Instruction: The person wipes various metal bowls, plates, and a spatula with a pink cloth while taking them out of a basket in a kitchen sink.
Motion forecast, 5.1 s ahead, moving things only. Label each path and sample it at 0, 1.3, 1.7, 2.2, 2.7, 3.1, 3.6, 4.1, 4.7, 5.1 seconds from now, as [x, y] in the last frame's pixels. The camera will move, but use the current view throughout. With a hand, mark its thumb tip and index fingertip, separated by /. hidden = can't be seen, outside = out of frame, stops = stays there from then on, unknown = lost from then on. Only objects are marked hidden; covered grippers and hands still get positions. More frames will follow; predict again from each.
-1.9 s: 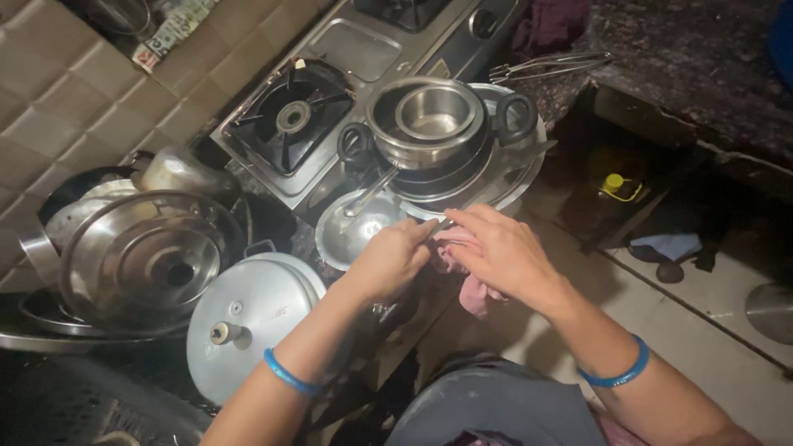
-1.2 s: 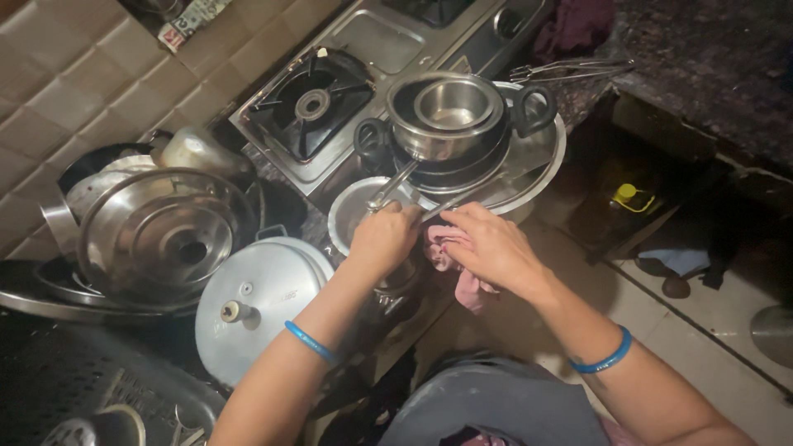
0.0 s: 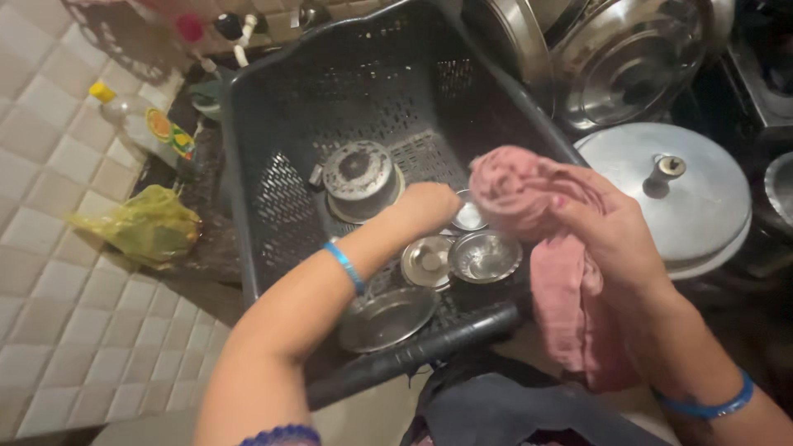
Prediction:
pink cloth: [551, 248] [473, 282] [458, 255] [461, 285] [500, 279] [487, 261] outside outside outside outside
small plain steel bowl: [468, 211] [491, 192] [434, 215] [431, 244] [467, 228] [482, 209] outside outside outside outside
left hand: [445, 213]/[445, 213] [445, 238]/[467, 224] [443, 141]/[461, 169] [453, 191]/[485, 166] [463, 189]/[484, 157] [504, 133]/[530, 119] outside outside outside outside
right hand: [556, 201]/[542, 171] [486, 244]/[485, 179] [432, 262]/[440, 224] [432, 271]/[517, 131] [500, 239]/[519, 148] [462, 255]/[538, 191] outside outside outside outside

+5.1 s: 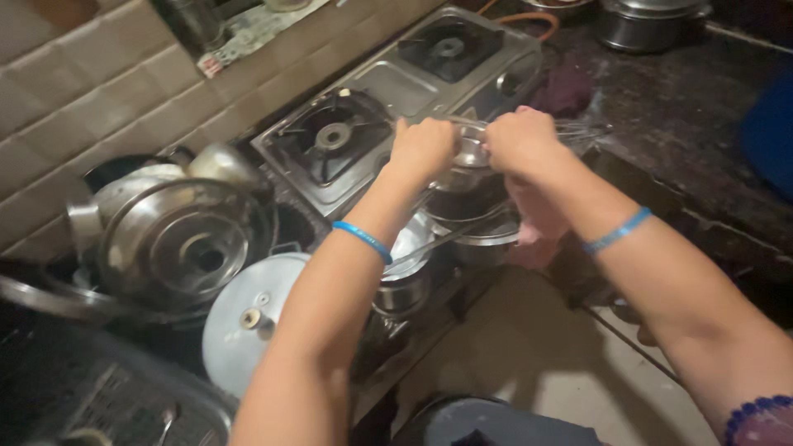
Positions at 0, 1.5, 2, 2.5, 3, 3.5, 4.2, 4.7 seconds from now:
pink cloth: [535, 223] outside outside outside outside outside outside [503, 291]
small plain steel bowl: [468, 144] hidden hidden hidden hidden hidden outside hidden
steel bowl with scalloped rim: hidden [119, 443] outside outside outside outside outside [452, 149]
left hand: [450, 151]/[451, 151] outside/[144, 434] outside outside outside outside outside [463, 181]/[429, 142]
right hand: [485, 155]/[488, 150] outside/[82, 435] outside outside outside outside outside [472, 208]/[485, 158]

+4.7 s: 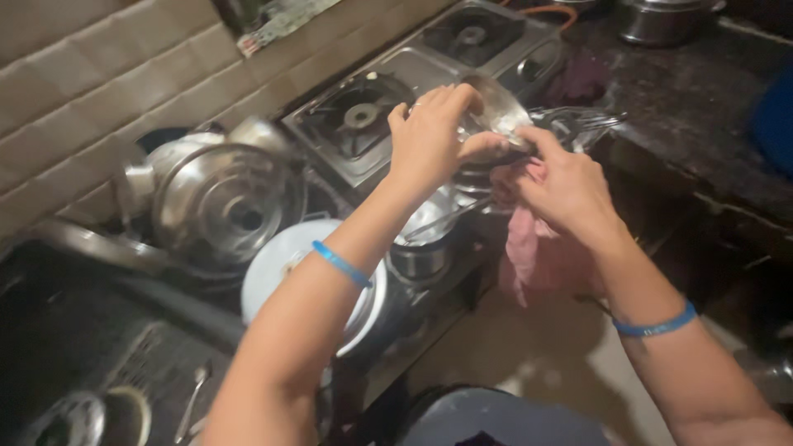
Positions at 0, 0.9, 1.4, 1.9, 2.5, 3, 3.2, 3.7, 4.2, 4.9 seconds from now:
pink cloth: [535, 248] [556, 205] [373, 337] outside outside outside outside [113, 444] outside outside
steel bowl with scalloped rim: [493, 114] [485, 129] [512, 110] stops
left hand: [502, 144]/[470, 111] [495, 146]/[475, 124] [323, 293]/[333, 243] outside outside/[221, 437] outside/[260, 397] outside/[258, 398] [166, 416]/[173, 374] outside/[53, 410] outside/[0, 401]
right hand: [508, 172]/[520, 128] [521, 157]/[515, 142] [335, 306]/[315, 278] outside/[171, 438] outside/[178, 425] outside/[183, 420] outside/[189, 418] outside outside outside

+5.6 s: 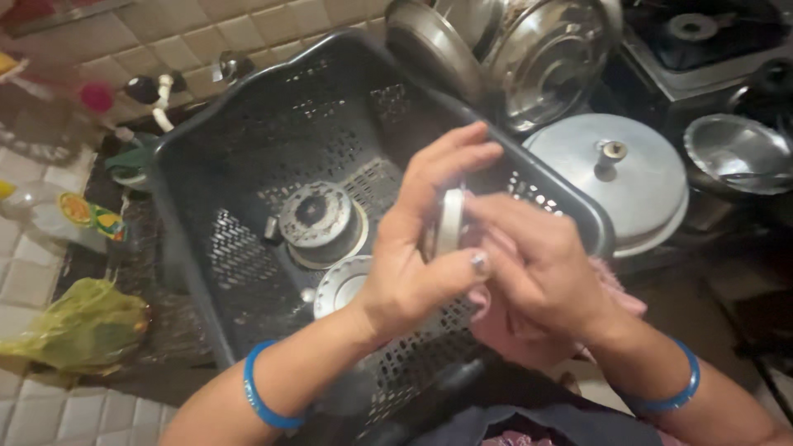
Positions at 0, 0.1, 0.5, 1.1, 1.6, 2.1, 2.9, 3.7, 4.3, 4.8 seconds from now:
pink cloth: [514, 316] [509, 281] [651, 276] [694, 192] [673, 187] [658, 191] [715, 202] [519, 314] [500, 283] [429, 218]
small steel lid with knob: [449, 225] [453, 190] [664, 156] [693, 89] [657, 77] [647, 88] [684, 76] stops
steel plate with fluted rim: [347, 291] [347, 291] [347, 291] [347, 291] [347, 291] [347, 291] [347, 291] [371, 299] [361, 263] [372, 227]
left hand: [467, 264]/[474, 167] [476, 224]/[468, 131] [633, 140]/[621, 94] [660, 90]/[654, 63] [637, 85]/[617, 68] [623, 95]/[592, 85] [718, 72]/[703, 63] [372, 263]/[378, 253] [347, 236]/[360, 219] [330, 222]/[337, 187]
right hand: [476, 245]/[464, 208] [494, 275]/[479, 231] [675, 234]/[651, 221] [730, 136]/[718, 105] [709, 127]/[709, 108] [687, 123]/[683, 101] [728, 136]/[700, 113] [483, 293]/[467, 269] [499, 248]/[482, 228] [409, 269]/[375, 247]

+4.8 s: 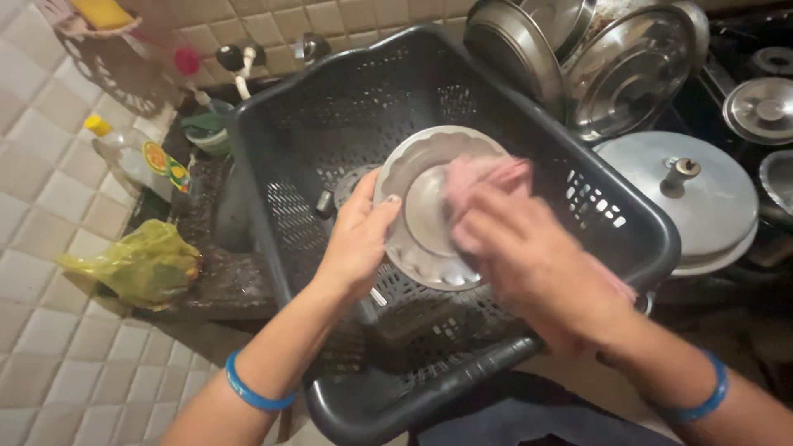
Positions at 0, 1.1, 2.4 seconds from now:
pink cloth: [502, 204] [531, 313] [720, 359]
steel plate with fluted rim: [444, 207] [478, 147] [785, 214]
left hand: [400, 198]/[409, 168] [402, 153]/[418, 139] [732, 144]/[724, 112]
right hand: [472, 250]/[448, 223] [575, 205]/[504, 190] outside/[745, 276]

